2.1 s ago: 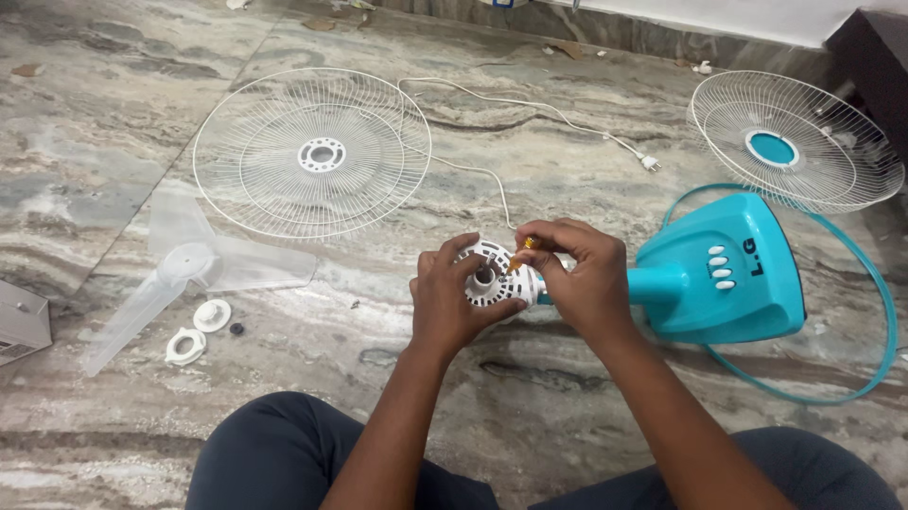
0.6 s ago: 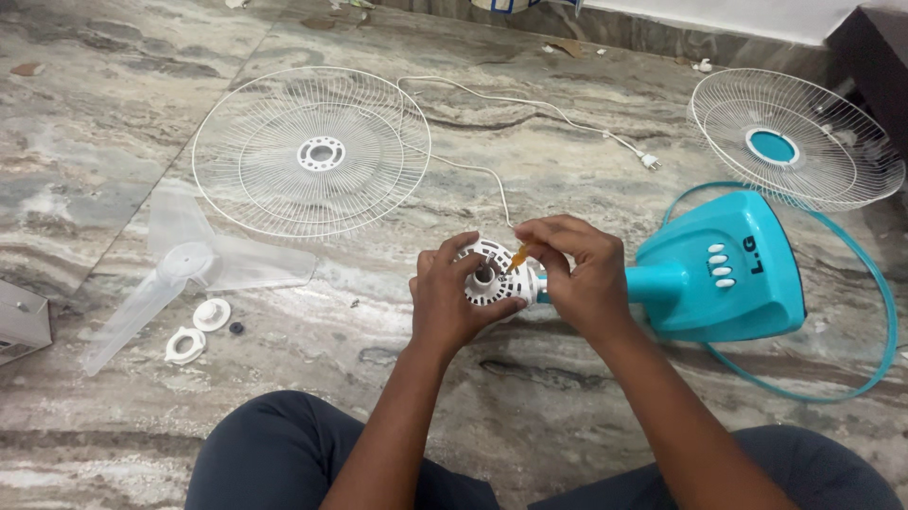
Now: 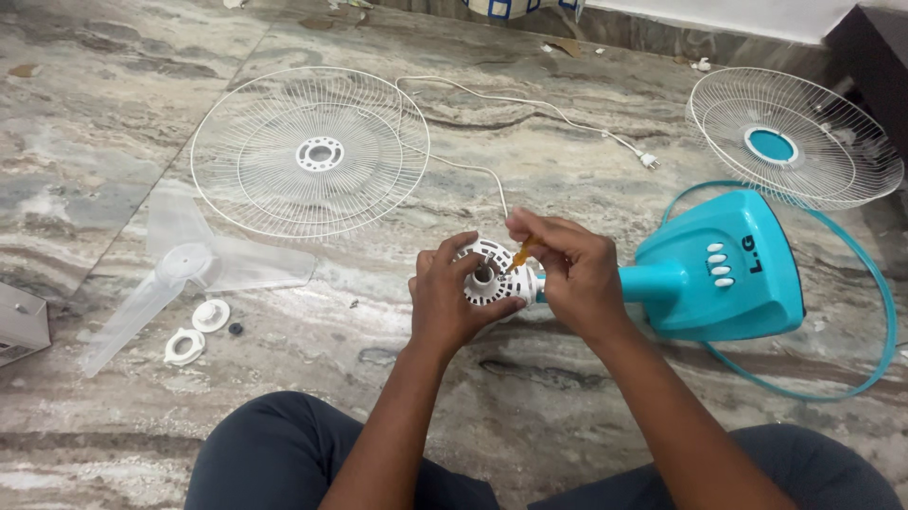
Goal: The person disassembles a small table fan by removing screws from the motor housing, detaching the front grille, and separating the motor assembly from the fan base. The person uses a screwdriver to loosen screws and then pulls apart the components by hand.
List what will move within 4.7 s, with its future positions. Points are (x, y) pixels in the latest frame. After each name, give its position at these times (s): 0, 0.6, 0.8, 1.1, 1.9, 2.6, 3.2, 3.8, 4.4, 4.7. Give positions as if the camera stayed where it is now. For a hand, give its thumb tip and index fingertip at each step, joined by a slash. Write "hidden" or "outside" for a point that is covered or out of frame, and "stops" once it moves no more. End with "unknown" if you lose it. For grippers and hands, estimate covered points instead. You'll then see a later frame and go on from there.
right hand: (540, 247)/(514, 210) (515, 254)/(519, 219) (523, 245)/(524, 224) (516, 254)/(511, 224) (512, 244)/(528, 223) (510, 253)/(524, 231) (506, 256)/(534, 240) (527, 249)/(513, 226) (519, 250)/(516, 213) (509, 252)/(541, 249)

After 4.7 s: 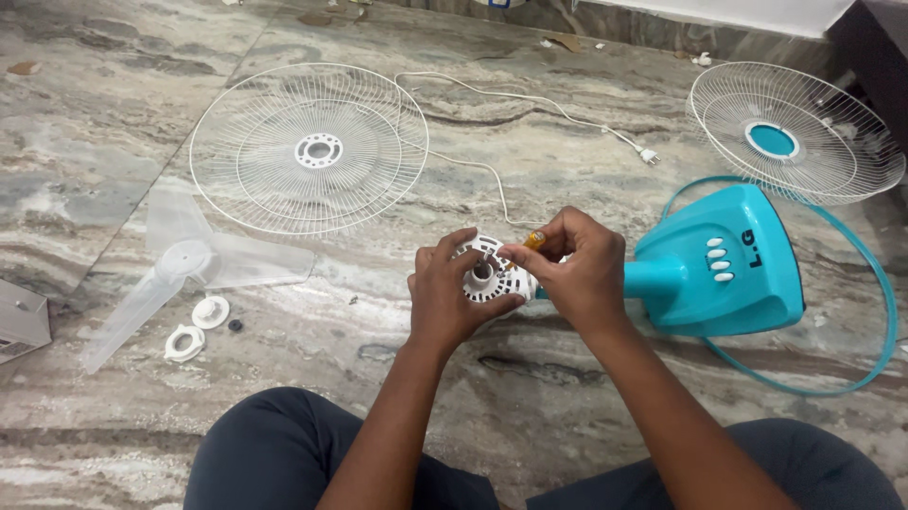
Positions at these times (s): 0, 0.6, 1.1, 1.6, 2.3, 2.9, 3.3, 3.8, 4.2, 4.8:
yellow-handled screwdriver: (526, 246) (515, 244) (516, 247) (519, 243) (516, 244) (511, 247) stops
teal fan base with white motor housing: (655, 276) (655, 276) (652, 275) (656, 273) (652, 275) (651, 275) (652, 272) (645, 270) (636, 263) (638, 269)
left hand: (519, 306)/(487, 267) (518, 306)/(486, 264) (514, 292)/(488, 262) (489, 284)/(486, 256) (485, 281)/(467, 269) (481, 282)/(476, 263) (485, 282)/(462, 257) (501, 290)/(466, 233) (492, 283)/(486, 227) (489, 267)/(486, 238)
right hand: (507, 247)/(539, 243) (511, 245)/(521, 222) (514, 236)/(513, 205) (503, 241)/(522, 233) (501, 250)/(508, 217) (512, 240)/(510, 201) (507, 241)/(515, 220) (508, 245)/(506, 227) (514, 240)/(494, 219) (504, 243)/(515, 206)

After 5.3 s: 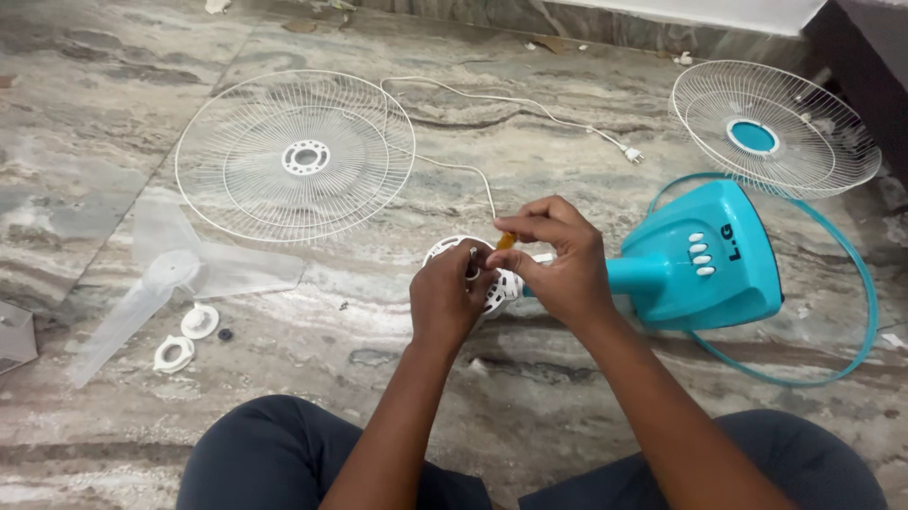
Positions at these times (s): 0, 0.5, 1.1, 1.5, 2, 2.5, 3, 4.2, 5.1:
left hand: (497, 273)/(486, 257) (498, 275)/(489, 253) (516, 297)/(490, 249) stops
right hand: (493, 259)/(500, 222) (512, 241)/(499, 219) (512, 244)/(501, 222) (496, 253)/(495, 228) (503, 250)/(491, 218) (519, 241)/(498, 219) (505, 251)/(501, 214) (501, 252)/(498, 221) (518, 240)/(495, 211)

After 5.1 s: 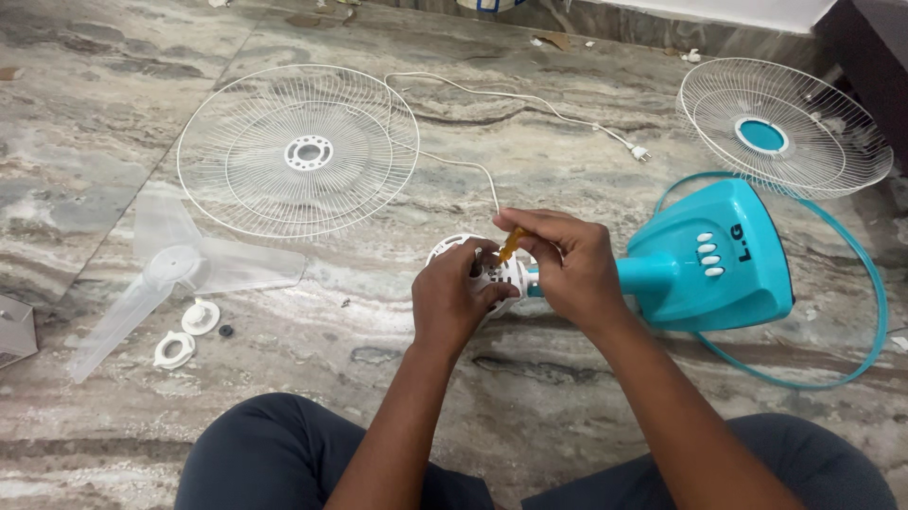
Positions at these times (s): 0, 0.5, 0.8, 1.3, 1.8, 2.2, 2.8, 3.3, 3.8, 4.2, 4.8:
yellow-handled screwdriver: (509, 245) (506, 248) (506, 246) (508, 245) (516, 241) (526, 236) stops
left hand: (522, 293)/(492, 249) (520, 295)/(492, 254) (517, 292)/(489, 255) (491, 272)/(489, 256) (480, 271)/(491, 252) (492, 272)/(493, 259) (486, 276)/(490, 258) (496, 267)/(493, 263) (495, 276)/(499, 250) (496, 270)/(496, 252) (494, 268)/(491, 255)
right hand: (523, 239)/(500, 210) (511, 248)/(505, 211) (521, 239)/(498, 216) (525, 236)/(503, 215) (532, 231)/(514, 215) (543, 224)/(525, 206) stops

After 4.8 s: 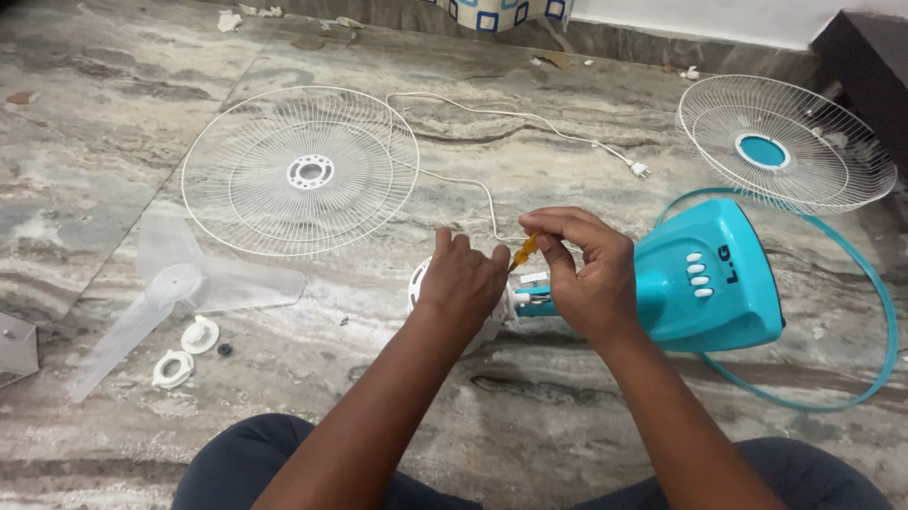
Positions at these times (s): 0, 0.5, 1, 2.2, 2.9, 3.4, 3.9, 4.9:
left hand: (491, 280)/(488, 267) (483, 267)/(476, 276) (479, 289)/(464, 277) (476, 277)/(471, 287) (476, 278)/(462, 266) (482, 282)/(468, 262) (463, 277)/(461, 280) (463, 284)/(471, 260)

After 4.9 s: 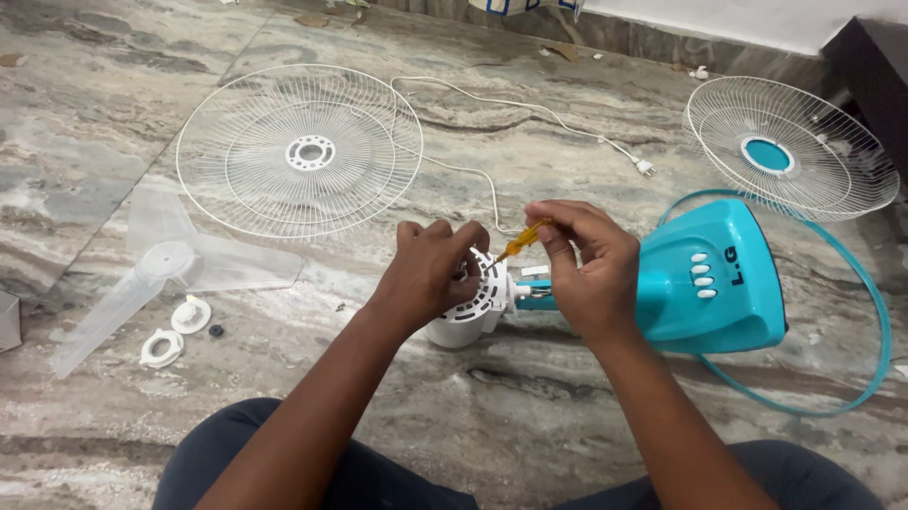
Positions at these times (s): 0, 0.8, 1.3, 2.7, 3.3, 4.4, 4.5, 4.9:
yellow-handled screwdriver: (519, 242) (515, 247) (524, 253) (497, 283) (497, 280) (555, 268) (571, 301) (566, 298)
small metal screw: (482, 269) hidden hidden (345, 297) stops
left hand: (469, 279)/(479, 254) (477, 270)/(485, 240) (455, 259)/(476, 228) (338, 297)/(339, 295) (338, 301)/(338, 297) (352, 303)/(339, 286) (353, 298)/(341, 282) (375, 282)/(358, 232)
right hand: (541, 226)/(533, 206) (530, 232)/(522, 212) (543, 224)/(533, 208) (504, 250)/(490, 243) (505, 247)/(491, 241) (562, 212)/(562, 197) (559, 226)/(567, 208) (529, 258)/(522, 261)

